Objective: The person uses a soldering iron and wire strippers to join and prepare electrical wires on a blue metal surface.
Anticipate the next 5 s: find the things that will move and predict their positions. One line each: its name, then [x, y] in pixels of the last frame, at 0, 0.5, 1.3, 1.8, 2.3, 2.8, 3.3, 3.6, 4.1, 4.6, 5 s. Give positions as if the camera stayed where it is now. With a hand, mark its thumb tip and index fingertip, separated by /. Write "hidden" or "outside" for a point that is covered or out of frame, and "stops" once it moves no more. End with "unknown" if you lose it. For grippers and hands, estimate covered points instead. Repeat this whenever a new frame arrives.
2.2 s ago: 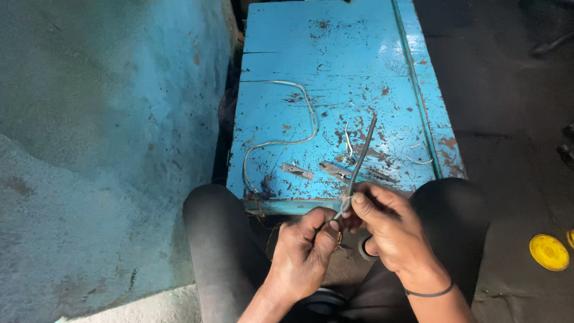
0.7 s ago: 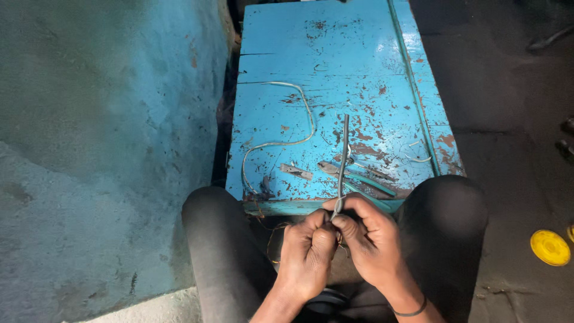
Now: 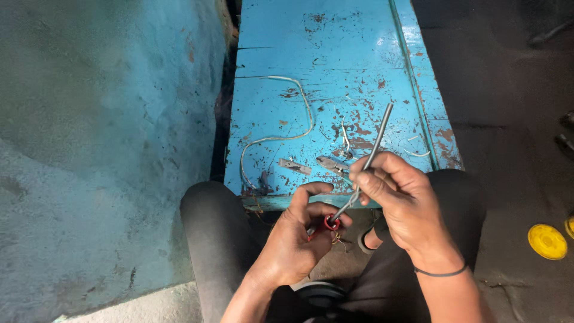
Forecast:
red soldering iron handle: [326, 224] [327, 219] [327, 233] [334, 213] [301, 177] [283, 156] [298, 159] [288, 179] [287, 183] [278, 185] [276, 180]
grey power cord: [370, 160] [366, 168] [355, 183] [360, 184] [284, 114] [267, 104] [289, 101] [276, 109] [263, 122] [256, 114] [239, 123]
left hand: [329, 238]/[329, 190] [333, 230]/[329, 180] [337, 233]/[328, 181] [335, 217]/[338, 212] [283, 153]/[297, 159] [256, 125]/[278, 130] [276, 126]/[293, 130] [268, 123]/[293, 124] [243, 132]/[283, 160] [238, 127]/[265, 156] [285, 146]/[270, 155]
right hand: [362, 179]/[357, 171] [350, 192]/[349, 187] [337, 211]/[335, 208] [365, 172]/[367, 169] [329, 208]/[328, 202] [321, 236]/[313, 250] [322, 247]/[314, 260] [312, 251]/[305, 267] [318, 238]/[306, 244] [332, 266]/[322, 282] [318, 252]/[314, 246]

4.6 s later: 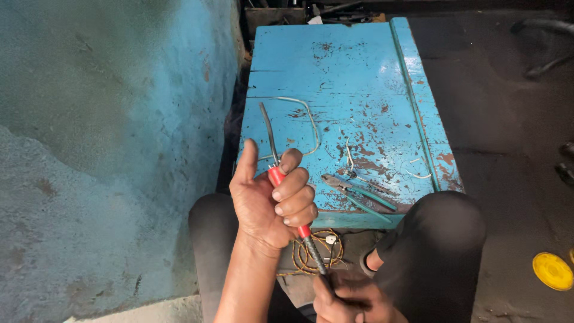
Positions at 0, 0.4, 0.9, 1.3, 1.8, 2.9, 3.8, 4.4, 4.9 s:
red soldering iron handle: [288, 200] [285, 196] [268, 180] [287, 189] [284, 195] [316, 188] [303, 206] [318, 206] [324, 210]
grey power cord: [270, 135] [252, 142] [242, 130] [268, 146] [267, 153] [334, 177] [321, 203] [338, 200] [343, 205]
metal soldering iron element with black collar: [372, 184] [372, 184] [372, 184] [372, 184] [372, 184] [358, 181] [361, 171] [358, 202] [354, 204]
left hand: [254, 146]/[277, 173] [294, 164]/[280, 172] [275, 144]/[260, 155] [287, 163]/[290, 182] [284, 167]/[286, 183] [317, 193]/[321, 188] [300, 210]/[312, 199] [318, 211]/[325, 199] [323, 215]/[330, 202]
right hand: [337, 282]/[326, 297] [323, 268]/[319, 262] [328, 293]/[321, 295] [330, 275]/[319, 269] [311, 278]/[308, 263] [360, 187]/[362, 182] [390, 178]/[369, 157] [393, 200]/[373, 183] [392, 201]/[366, 184]

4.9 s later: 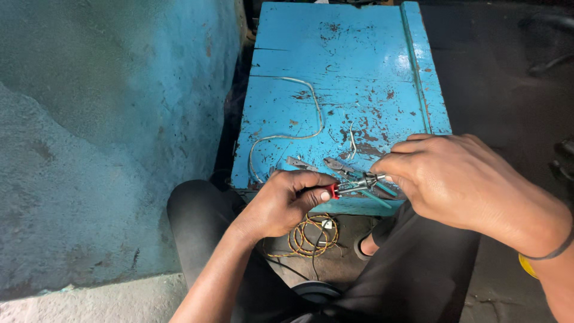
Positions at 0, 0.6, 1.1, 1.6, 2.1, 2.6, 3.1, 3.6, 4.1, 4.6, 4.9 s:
red soldering iron handle: [330, 191] [332, 193] [334, 194] [336, 196] [334, 196] [332, 195] [328, 192] [325, 191] [324, 192] [311, 165] [307, 160]
grey power cord: [350, 187] [351, 189] [353, 190] [354, 192] [352, 193] [351, 191] [349, 189] [346, 187] [342, 187] [326, 152] [319, 147]
metal soldering iron element with black collar: [377, 179] [381, 181] [385, 183] [388, 185] [387, 184] [390, 183] [389, 178] [380, 165] [376, 165] [372, 152] [370, 161]
left hand: [330, 195]/[336, 184] [331, 197]/[336, 187] [334, 199]/[338, 188] [335, 201]/[338, 191] [334, 201]/[337, 191] [332, 199]/[334, 190] [330, 197]/[331, 187] [329, 197]/[331, 189] [326, 197]/[329, 189] [314, 168]/[313, 165] [308, 165]/[309, 162]
right hand: [401, 185]/[376, 167] [393, 181]/[374, 169] [397, 183]/[376, 171] [396, 184]/[376, 173] [395, 187]/[377, 174] [394, 187]/[379, 170] [394, 182]/[381, 158] [360, 187]/[364, 185] [356, 184]/[356, 184] [369, 173]/[369, 151] [369, 176]/[365, 162]

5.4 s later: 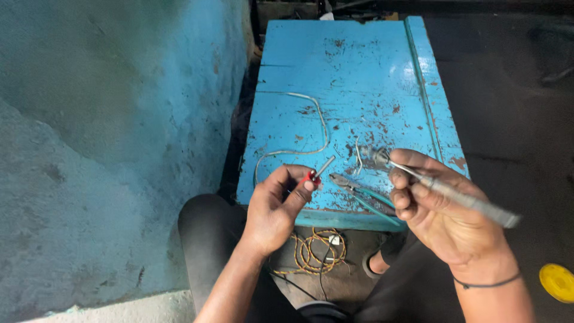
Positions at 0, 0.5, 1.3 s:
red soldering iron handle: [310, 179] [325, 202] [322, 206]
grey power cord: [325, 167] [348, 193] [343, 199]
metal soldering iron element with black collar: [439, 187] [411, 180] [389, 214]
left hand: [311, 185]/[312, 181] [330, 210]/[333, 198] [334, 217]/[333, 205]
right hand: [427, 187]/[397, 160] [385, 194]/[371, 182] [352, 202]/[350, 198]

